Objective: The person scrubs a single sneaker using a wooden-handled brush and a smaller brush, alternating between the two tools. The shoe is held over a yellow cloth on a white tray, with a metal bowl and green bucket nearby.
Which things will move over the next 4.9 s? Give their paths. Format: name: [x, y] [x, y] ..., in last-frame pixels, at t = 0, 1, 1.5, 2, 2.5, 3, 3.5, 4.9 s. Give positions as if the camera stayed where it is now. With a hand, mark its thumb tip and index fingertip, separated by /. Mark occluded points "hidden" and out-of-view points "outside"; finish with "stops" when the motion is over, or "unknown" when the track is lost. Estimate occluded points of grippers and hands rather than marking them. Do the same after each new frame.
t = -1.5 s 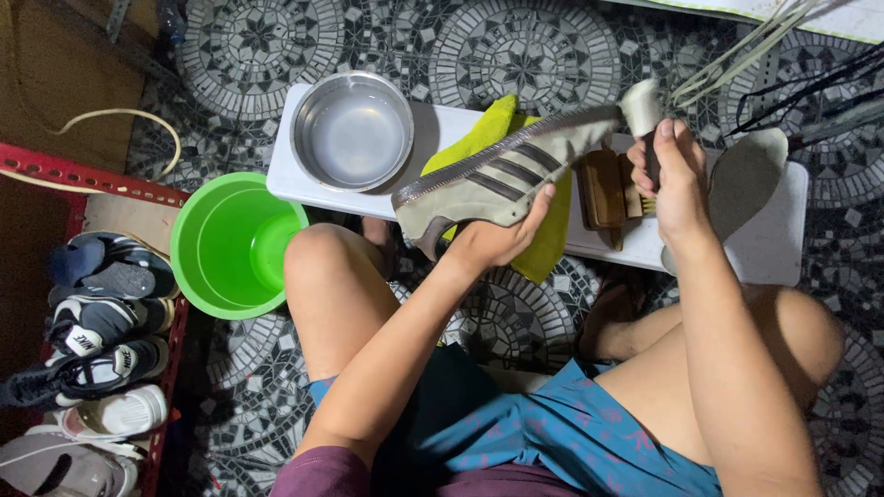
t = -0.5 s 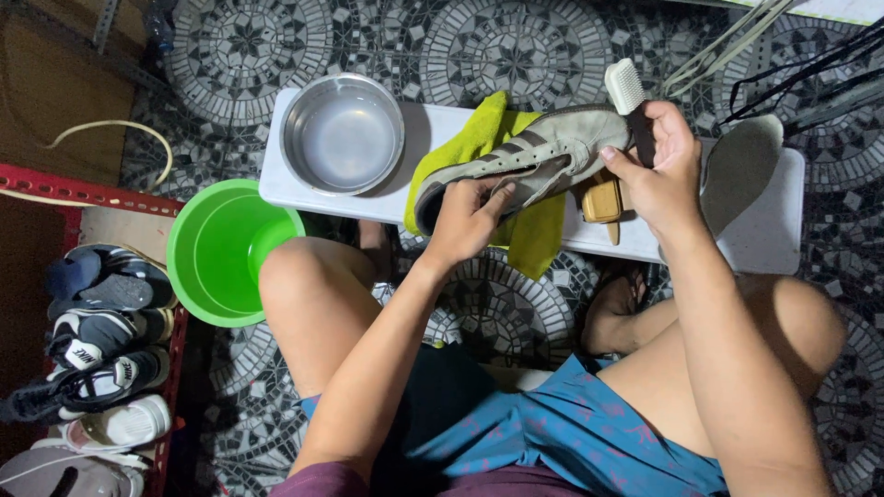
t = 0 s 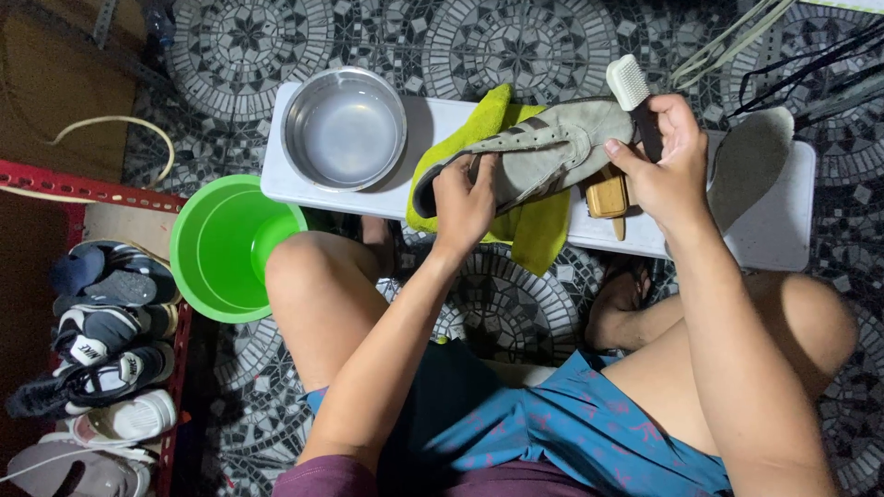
grey sneaker with dark stripes: [528, 156] [529, 156] [532, 164] [532, 167] [523, 167] [520, 177] [528, 162] [525, 181]
small white brush with black handle: [638, 105] [634, 110] [627, 128] [626, 125] [596, 151] [557, 160] [599, 140] [546, 166]
left hand: [479, 157]/[488, 181] [536, 164]/[519, 155] [534, 168]/[523, 172] [516, 152]/[514, 180] [513, 141]/[526, 170] [503, 135]/[531, 154] [513, 141]/[529, 137] [497, 137]/[517, 139]
right hand: [607, 145]/[639, 113] [605, 148]/[635, 121] [614, 165]/[640, 138] [629, 147]/[637, 147] [615, 167]/[598, 182] [577, 163]/[566, 167] [616, 153]/[614, 145] [560, 169]/[560, 167]

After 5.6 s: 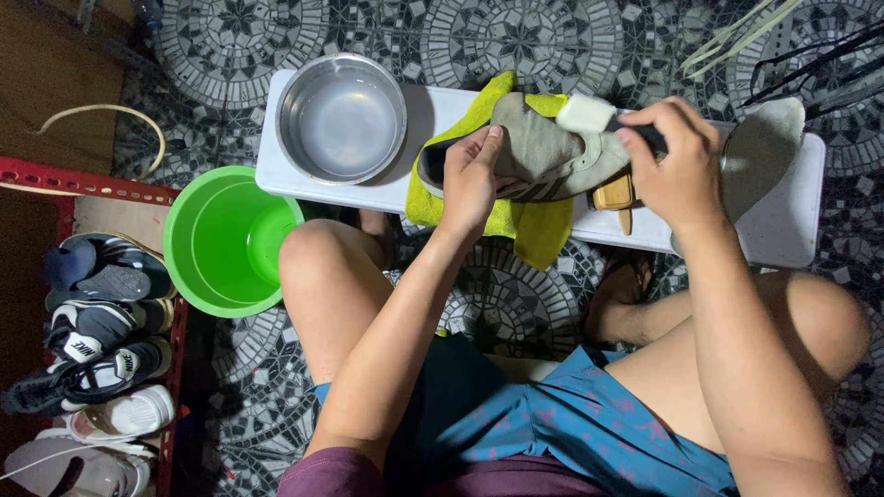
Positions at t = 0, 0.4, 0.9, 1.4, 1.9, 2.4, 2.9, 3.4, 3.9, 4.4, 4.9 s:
grey sneaker with dark stripes: [532, 155] [533, 156] [528, 165] [536, 152] [541, 154] [537, 144] [528, 130] [540, 167] [505, 171] stops
small white brush with black handle: [613, 123] [601, 137] [558, 141] [722, 112] [692, 166] [704, 181] stops
wooden block brush with dark bristles: [613, 192] [613, 192] [613, 192] [613, 192] [613, 192] [610, 182] [667, 154] [602, 147] [547, 144] [553, 157] [548, 152]
left hand: [499, 128]/[522, 131] [500, 126]/[521, 128] [500, 126]/[517, 125] [500, 122]/[513, 140] [534, 134]/[535, 139] [521, 118]/[523, 126] [497, 110]/[500, 114] [534, 136]/[534, 152] [510, 129]/[525, 157] [507, 129]/[527, 166] [506, 129]/[528, 164]
right hand: [622, 130]/[625, 128] [609, 144]/[612, 139] [582, 146]/[570, 146] [731, 146]/[728, 124] [679, 190]/[687, 166] [584, 208]/[618, 169] [668, 175]/[704, 133] [580, 184]/[620, 161] [552, 167]/[551, 161] [553, 189]/[565, 163] [544, 185]/[563, 137]

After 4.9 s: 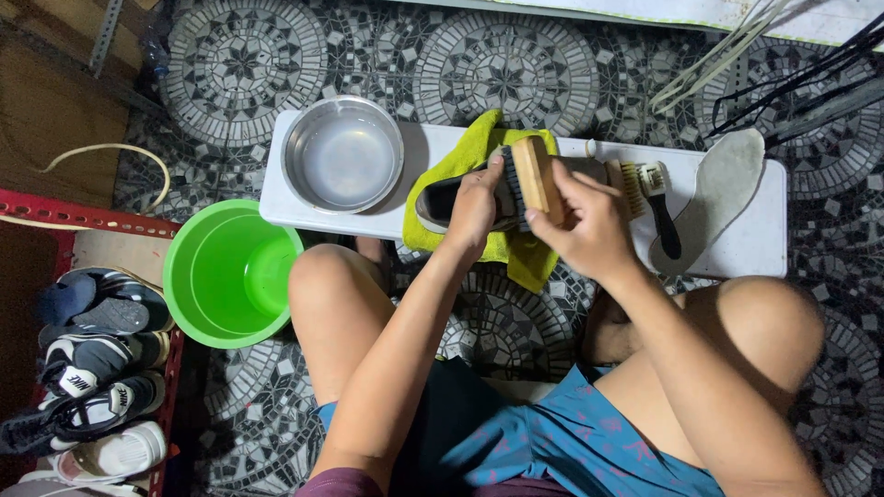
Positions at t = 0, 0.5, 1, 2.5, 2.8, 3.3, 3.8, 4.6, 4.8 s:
grey sneaker with dark stripes: [500, 200] [508, 195] [510, 194] [511, 196] stops
wooden block brush with dark bristles: [533, 181] [602, 172] [606, 166] [544, 193] [567, 176] [566, 177] [583, 174] [600, 167] [612, 161]
left hand: [494, 162]/[516, 193] [491, 166]/[514, 191] [492, 166]/[513, 195] [510, 171]/[503, 217] stops
right hand: [531, 210]/[546, 168] [592, 201]/[612, 169] [595, 199]/[612, 174] [535, 227]/[560, 181] [565, 202]/[579, 170] [561, 205]/[577, 180] [578, 198]/[598, 175] [587, 194]/[614, 165] [601, 189]/[618, 180]

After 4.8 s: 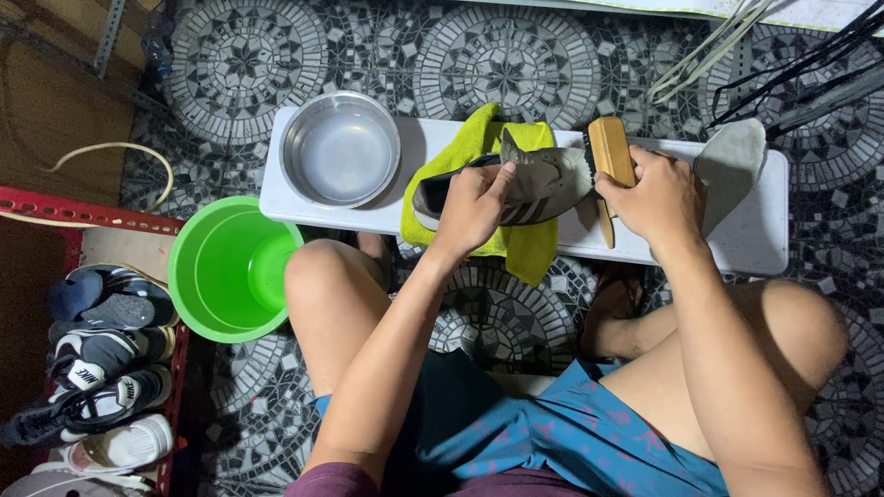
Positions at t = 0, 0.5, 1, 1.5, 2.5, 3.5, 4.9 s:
wooden block brush with dark bristles: [609, 153] [615, 151] [629, 151] [630, 150] [614, 152] [597, 158] [567, 180]
left hand: [508, 166]/[502, 209] [506, 167]/[500, 209] [507, 167]/[500, 210] [513, 166]/[485, 200] [509, 170]/[505, 204] [509, 177]/[504, 209] [523, 189]/[517, 194]
right hand: [597, 181]/[615, 172] [605, 178]/[629, 156] [621, 173]/[646, 158] [621, 173]/[642, 160] [604, 178]/[632, 151] [591, 188]/[618, 155] [560, 207]/[586, 176]

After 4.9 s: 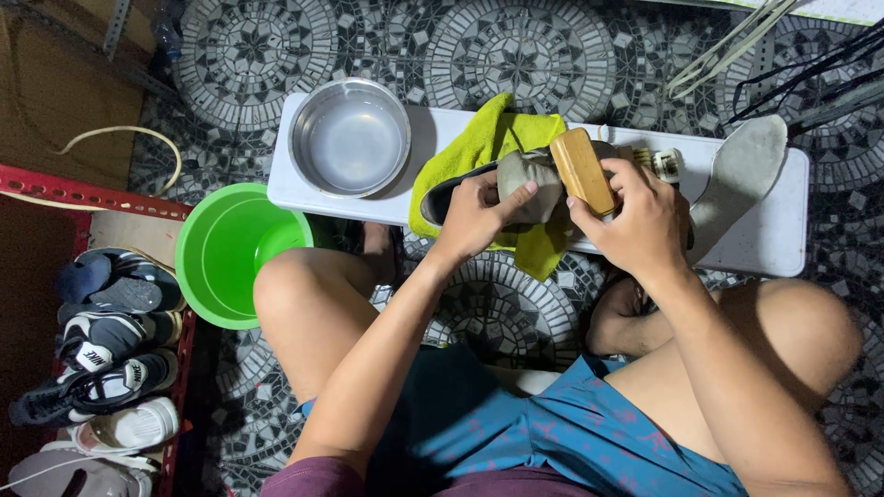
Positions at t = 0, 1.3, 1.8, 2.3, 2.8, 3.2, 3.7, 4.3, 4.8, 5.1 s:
wooden block brush with dark bristles: [581, 173] [592, 162] [567, 183] [559, 192] [579, 169] [551, 203] [558, 183] [557, 188] [581, 166] [551, 196]
left hand: [536, 181]/[529, 186] [499, 173]/[511, 202] [496, 171]/[510, 199] [497, 173]/[510, 200] [497, 173]/[509, 202] [496, 172]/[509, 201] [496, 169]/[506, 204] [497, 169]/[509, 202] [518, 168]/[519, 196] [519, 162]/[522, 173]
right hand: [573, 201]/[601, 169] [585, 195]/[606, 163] [562, 220]/[588, 178] [561, 232]/[579, 187] [571, 202]/[600, 163] [568, 233]/[576, 184] [548, 216]/[577, 175] [554, 222]/[572, 176] [568, 198]/[597, 160] [565, 226]/[575, 180]

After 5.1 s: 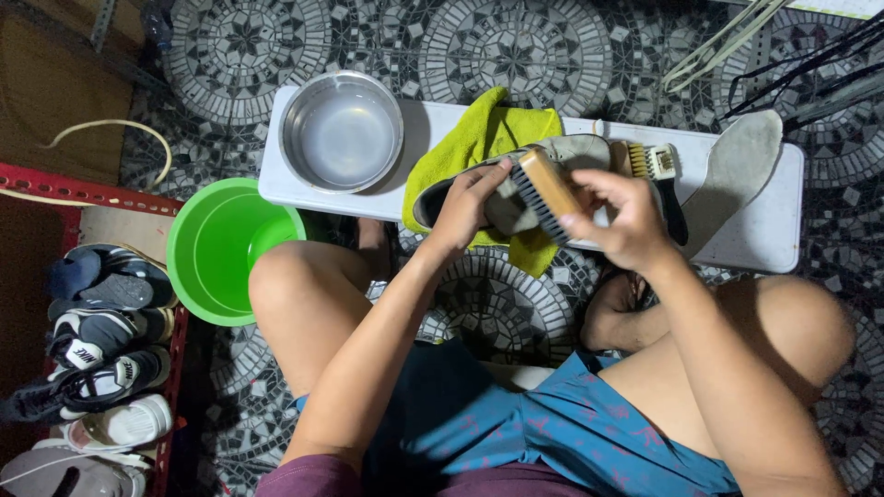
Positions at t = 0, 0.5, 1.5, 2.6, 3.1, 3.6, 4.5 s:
grey sneaker with dark stripes: [507, 191] [511, 188] [494, 179] [493, 172] [493, 172] [502, 169] [499, 168]
wooden block brush with dark bristles: [546, 193] [565, 161] [562, 166] [578, 148] [571, 152] [547, 186] [608, 133]
left hand: [512, 158]/[516, 169] [483, 153]/[480, 170] [516, 205]/[495, 238] [514, 195]/[497, 231] [523, 199]/[500, 232] [545, 204]/[519, 231] [551, 229]/[519, 244]
right hand: [559, 223]/[569, 177] [561, 189]/[581, 145] [562, 198]/[576, 157] [572, 180]/[594, 165] [566, 183]/[588, 160] [545, 217]/[569, 174] [595, 166]/[616, 145]

